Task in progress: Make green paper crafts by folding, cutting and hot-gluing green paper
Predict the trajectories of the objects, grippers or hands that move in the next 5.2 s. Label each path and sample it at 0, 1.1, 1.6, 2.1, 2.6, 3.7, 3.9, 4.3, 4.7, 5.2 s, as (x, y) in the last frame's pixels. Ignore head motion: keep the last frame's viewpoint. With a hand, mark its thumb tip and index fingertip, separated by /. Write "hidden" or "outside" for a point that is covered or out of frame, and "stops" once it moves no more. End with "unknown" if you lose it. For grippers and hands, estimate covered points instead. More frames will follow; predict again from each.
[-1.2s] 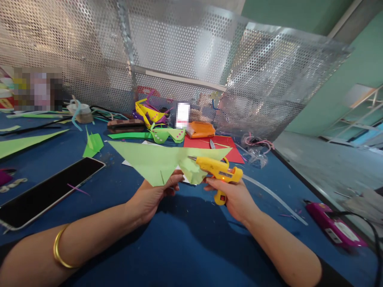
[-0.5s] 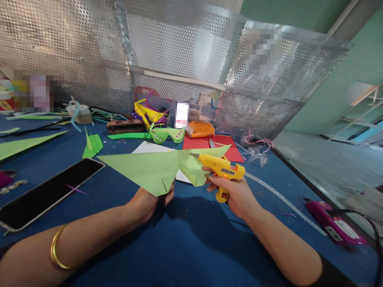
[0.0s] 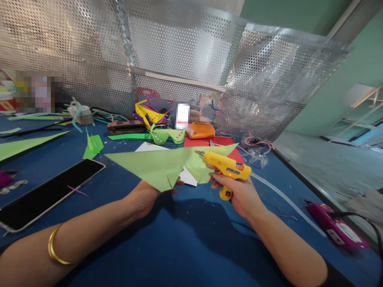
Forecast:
light green folded paper with two flaps: (178, 160) (178, 167) (171, 199) (172, 194) (168, 176) stops
yellow hot glue gun: (227, 167) (226, 173) (216, 182) (215, 179) (221, 181) (213, 185) stops
left hand: (179, 179)/(179, 176) (182, 182)/(169, 202) (188, 194)/(188, 203) (187, 187)/(187, 194) (180, 174)/(178, 175) (177, 171)/(175, 172) stops
right hand: (213, 174)/(212, 167) (211, 179)/(212, 175) (207, 192)/(205, 181) (204, 189)/(201, 184) (211, 189)/(210, 182) (205, 192)/(210, 189) stops

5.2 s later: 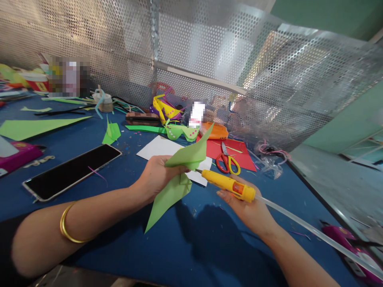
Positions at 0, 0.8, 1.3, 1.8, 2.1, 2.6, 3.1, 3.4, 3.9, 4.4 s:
light green folded paper with two flaps: (181, 169) (181, 169) (180, 171) (178, 173) (178, 173) (178, 176) (178, 177) (180, 180) (182, 185) (186, 193)
yellow hot glue gun: (229, 185) (229, 185) (229, 185) (228, 186) (238, 182) (276, 163) (274, 162) (275, 162) (283, 167) (283, 167)
left hand: (194, 167)/(189, 169) (194, 168)/(189, 169) (193, 168)/(189, 168) (192, 168)/(191, 166) (191, 169)/(189, 166) (193, 173)/(190, 171) (193, 173)/(191, 173) (195, 176)/(192, 177) (200, 180)/(197, 183) (202, 183)/(200, 193)
right hand: (217, 192)/(221, 190) (217, 192)/(222, 190) (217, 193)/(221, 188) (216, 192)/(224, 192) (225, 189)/(227, 191) (271, 168)/(269, 167) (278, 168)/(277, 167) (279, 170)/(277, 168) (215, 184)/(217, 163) (206, 184)/(208, 173)

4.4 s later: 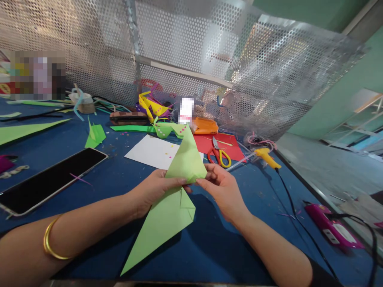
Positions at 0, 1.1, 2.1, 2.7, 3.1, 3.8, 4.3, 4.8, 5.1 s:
light green folded paper with two flaps: (177, 191) (176, 196) (178, 201) (180, 198) (180, 200) (179, 198) (179, 196) (182, 200) (181, 200)
left hand: (192, 179)/(190, 189) (191, 190)/(186, 197) (194, 197)/(188, 199) (196, 186)/(190, 200) (195, 193)/(190, 196) (193, 192)/(189, 194) (193, 188)/(189, 191) (196, 195)/(191, 198) (194, 194)/(191, 196)
right hand: (196, 180)/(198, 169) (196, 183)/(197, 175) (194, 184)/(196, 178) (195, 182)/(198, 177) (197, 177)/(199, 176) (201, 173)/(200, 171) (207, 168)/(205, 173) (197, 179)/(201, 174) (195, 182)/(198, 173)

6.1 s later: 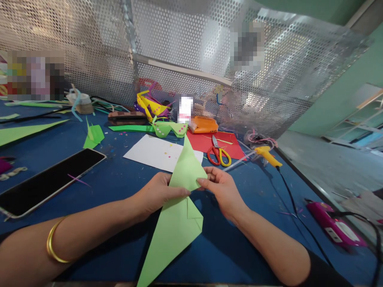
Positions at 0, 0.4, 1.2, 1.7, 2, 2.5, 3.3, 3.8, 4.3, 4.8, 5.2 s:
light green folded paper with two flaps: (180, 199) (179, 197) (179, 189) (178, 187) (181, 197) (181, 207) (181, 208) (181, 209) (180, 204) (177, 191) (183, 201)
green paper glasses with pink dots: (171, 128) (171, 128) (171, 128) (171, 128) (171, 128) (165, 129) (162, 131) (164, 130) (166, 130) (170, 130) (170, 130)
left hand: (193, 193)/(192, 193) (192, 191)/(192, 191) (191, 181)/(189, 180) (190, 180)/(189, 175) (194, 192)/(192, 189) (193, 209)/(194, 203) (193, 209)/(193, 204) (193, 212)/(193, 206) (191, 206)/(193, 199) (190, 186)/(192, 180) (198, 196)/(197, 187)
right hand: (196, 179)/(198, 173) (195, 181)/(197, 175) (188, 192)/(196, 201) (195, 180)/(196, 194) (205, 150)/(203, 152) (172, 123)/(173, 126) (172, 133)/(172, 137) (173, 128)/(173, 132) (176, 126)/(174, 124) (209, 147)/(200, 159) (191, 179)/(194, 185)

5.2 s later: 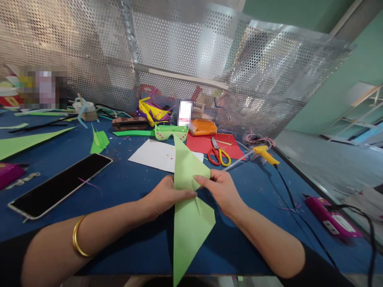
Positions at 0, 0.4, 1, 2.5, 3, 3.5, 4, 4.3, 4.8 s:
light green folded paper with two flaps: (187, 198) (185, 197) (184, 196) (203, 180) (201, 203) (196, 205) stops
left hand: (201, 193)/(199, 185) (198, 193)/(197, 189) (199, 191)/(197, 186) (180, 162)/(184, 162) (169, 190)/(174, 181) (171, 213)/(177, 202) (171, 220)/(178, 218) (190, 212)/(186, 217) (192, 214)/(191, 216)
right hand: (194, 177)/(197, 183) (195, 175)/(196, 184) (198, 170)/(203, 183) (215, 171)/(213, 173) (210, 192)/(222, 196) (209, 221)/(206, 212) (212, 217)/(208, 219) (212, 216)/(208, 221) (207, 214)/(204, 220)

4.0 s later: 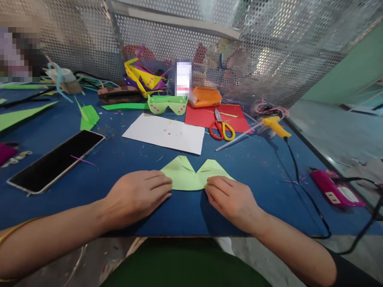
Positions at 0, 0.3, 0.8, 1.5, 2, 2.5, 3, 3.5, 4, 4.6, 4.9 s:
left hand: (168, 194)/(175, 192) (187, 187)/(184, 191) (189, 189)/(188, 190) (187, 184)/(185, 188) (189, 181)/(183, 186) (189, 182)/(183, 185) (190, 197)/(185, 197) (193, 201)/(196, 192) (196, 205)/(194, 198) (196, 208)/(202, 194) (202, 210)/(199, 199)
right hand: (209, 191)/(205, 192) (209, 190)/(206, 194) (204, 188)/(201, 193) (202, 183)/(202, 188) (203, 184)/(205, 188) (204, 184)/(205, 184) (207, 184)/(207, 188) (212, 183)/(211, 178) (216, 188)/(218, 186) (218, 184)/(219, 187) (218, 183)/(218, 188)

